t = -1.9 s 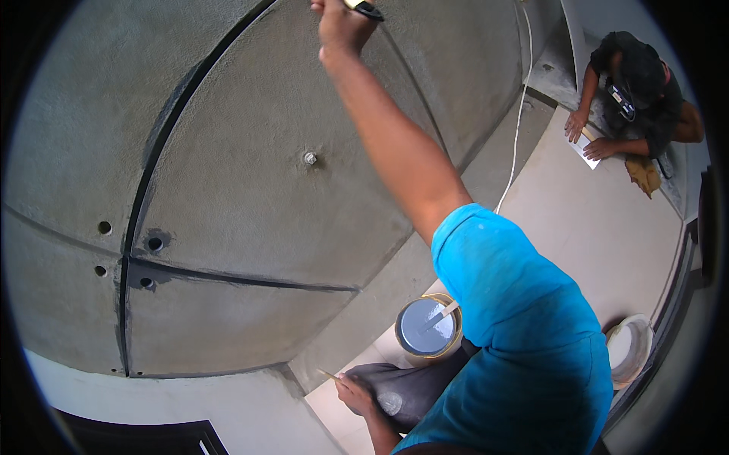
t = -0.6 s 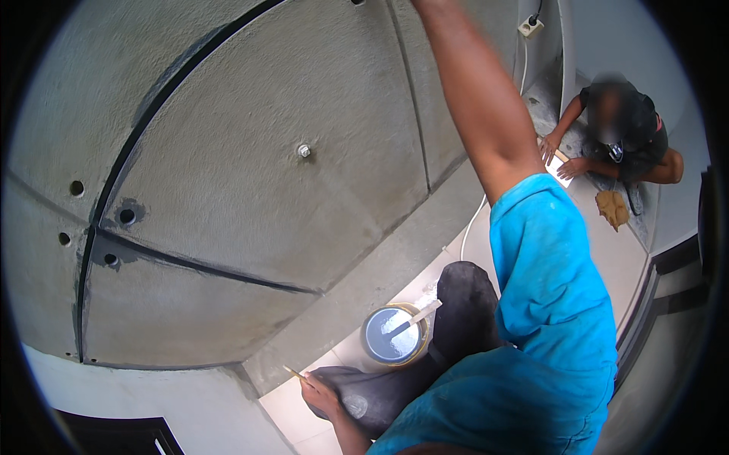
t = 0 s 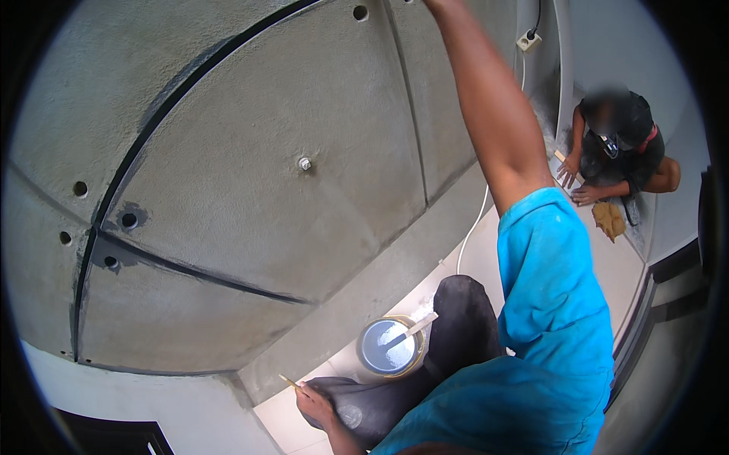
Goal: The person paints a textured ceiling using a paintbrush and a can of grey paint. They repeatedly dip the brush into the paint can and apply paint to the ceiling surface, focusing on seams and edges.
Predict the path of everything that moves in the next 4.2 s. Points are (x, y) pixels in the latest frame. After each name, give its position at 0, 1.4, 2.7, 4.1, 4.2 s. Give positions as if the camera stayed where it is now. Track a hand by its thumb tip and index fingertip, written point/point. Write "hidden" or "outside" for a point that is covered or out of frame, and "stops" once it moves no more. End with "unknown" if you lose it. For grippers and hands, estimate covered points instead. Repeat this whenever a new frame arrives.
wide paintbrush with yellow ferrule and black-tipped handle: hidden (412, 4) outside (284, 55) (269, 64)
right hand: outside outside outside (268, 49)/(277, 52) (255, 60)/(263, 62)

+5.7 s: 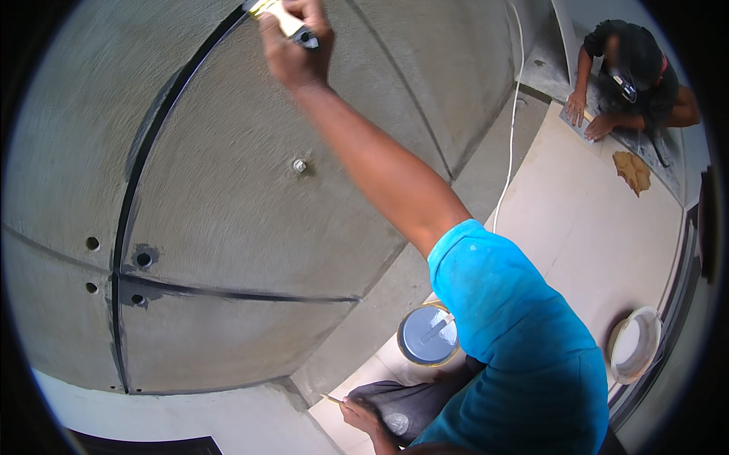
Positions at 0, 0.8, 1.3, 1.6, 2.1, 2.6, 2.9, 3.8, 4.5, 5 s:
wide paintbrush with yellow ferrule and black-tipped handle: (279, 15) (213, 83) (225, 88) (264, 78) (323, 70) (267, 86) (229, 100) (277, 77) (208, 118) (287, 100)
right hand: (264, 20)/(278, 17) (198, 81)/(212, 78) (221, 86)/(225, 85) (254, 19)/(250, 22) (262, 44)/(260, 37) (251, 46)/(251, 37) (220, 93)/(228, 84) (239, 65)/(247, 58) (201, 115)/(201, 112) (239, 78)/(244, 70)

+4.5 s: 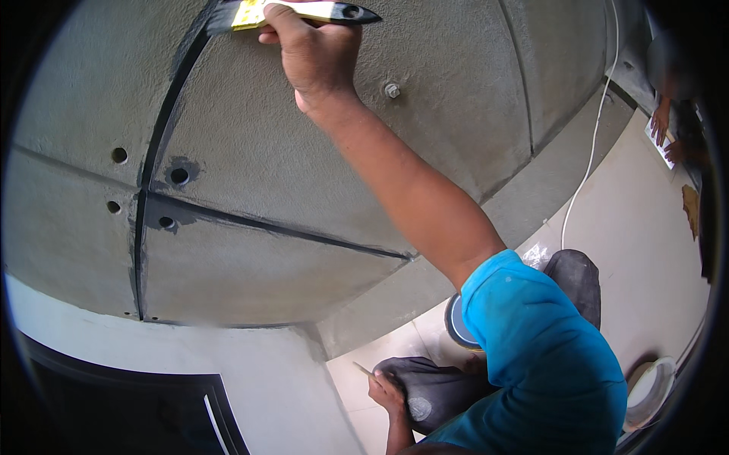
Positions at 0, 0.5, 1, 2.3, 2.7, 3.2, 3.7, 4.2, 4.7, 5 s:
wide paintbrush with yellow ferrule and black-tipped handle: (289, 13) (396, 7) (261, 60) hidden outside outside outside (533, 15) outside outside
right hand: (281, 7)/(281, 6) outside (238, 57)/(242, 53) unknown

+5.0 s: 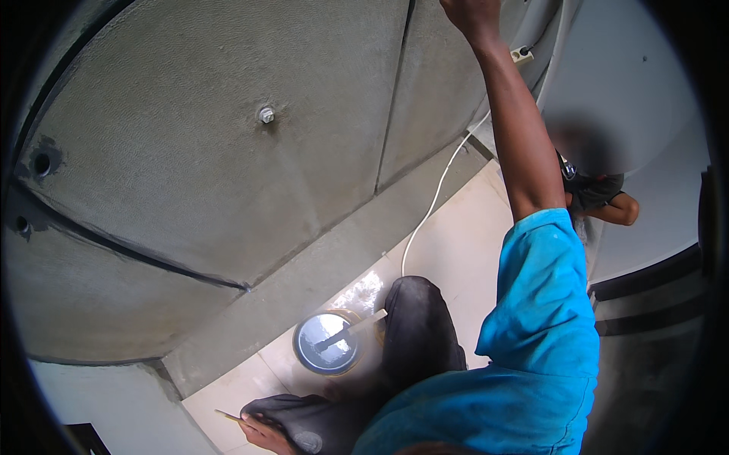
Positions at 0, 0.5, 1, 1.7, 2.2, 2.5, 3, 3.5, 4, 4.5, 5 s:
wide paintbrush with yellow ferrule and black-tipped handle: (442, 8) outside (436, 67) (414, 131) (405, 157) (371, 177) (289, 148) (274, 159) (318, 297) (318, 326) (324, 318)
thin wooden-handled brush: (232, 417) (233, 417) (230, 417) (220, 419) (206, 329) (216, 321) (206, 368) (208, 374) (176, 390) (206, 366) (212, 344)
left hand: (244, 416)/(257, 419) (243, 416)/(257, 418) (245, 415)/(255, 417) (230, 416)/(246, 420) (214, 328)/(226, 336) (227, 316)/(239, 332) (219, 364)/(244, 387) (223, 371)/(246, 392) (182, 380)/(198, 401) (193, 362)/(202, 378) (220, 332)/(225, 343)
right hand: outside outside outside (406, 132)/(409, 126) (408, 160)/(411, 149) (373, 177)/(374, 162) (278, 140)/(287, 124) (262, 146)/(270, 110) (312, 306)/(311, 291) (318, 331)/(318, 323) (320, 327)/(321, 318)

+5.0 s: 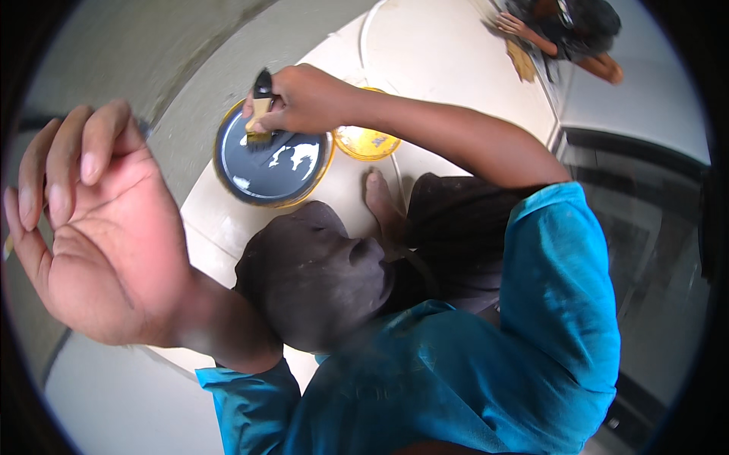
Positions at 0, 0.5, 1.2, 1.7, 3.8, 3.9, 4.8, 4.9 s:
wide paintbrush with yellow ferrule and black-tipped handle: (261, 109) (246, 84) (194, 93) (221, 84) (224, 80) (219, 89) (195, 116) (202, 109)
thin wooden-handled brush: hidden hidden (76, 125) (124, 93) (188, 54) (178, 61) (157, 94) (165, 87)
wide scraper with wooden grip: outside outside outside outside (505, 6) (507, 9) (484, 0) (481, 4)
left hand: (20, 191)/(29, 220) (30, 179)/(80, 259) (55, 310)/(74, 298) (215, 82)/(178, 124) (236, 83)/(212, 83) (230, 89)/(210, 94) (198, 118)/(184, 120) (209, 103)/(194, 115)
right hand: (255, 127)/(255, 113) (240, 65)/(248, 86) (188, 73)/(198, 88) (215, 70)/(220, 89) (496, 13)/(497, 6) (499, 18)/(497, 6) (472, 6)/outside (471, 7)/outside

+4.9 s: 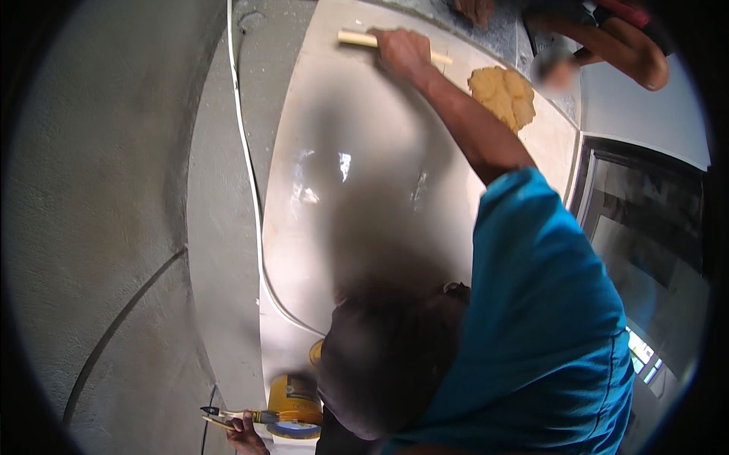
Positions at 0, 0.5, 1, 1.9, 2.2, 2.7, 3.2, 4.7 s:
wide paintbrush with yellow ferrule and black-tipped handle: (240, 414) (234, 410) (229, 413) (221, 407) (220, 409) (221, 411) (216, 408) (212, 403)
thin wooden-handled brush: (221, 424) (214, 420) (209, 423) (202, 416) (202, 418) (202, 419) (198, 417) (193, 413)
wide scraper with wooden grip: (394, 47) (397, 43) (408, 43) (438, 58) (453, 69) (454, 63) (458, 62) (418, 26)
left hand: (242, 417)/(239, 414) (240, 409)/(235, 421) (233, 413)/(230, 422) (227, 405)/(225, 419) (227, 407)/(227, 421) (224, 401)/(223, 414) (220, 404)/(221, 414) (216, 401)/(215, 416)
right hand: (385, 47)/(369, 36) (379, 32)/(367, 26) (392, 42)/(378, 29) (417, 49)/(407, 42) (431, 50)/(419, 35) (443, 51)/(432, 43) (441, 52)/(432, 47) (401, 29)/(395, 22)

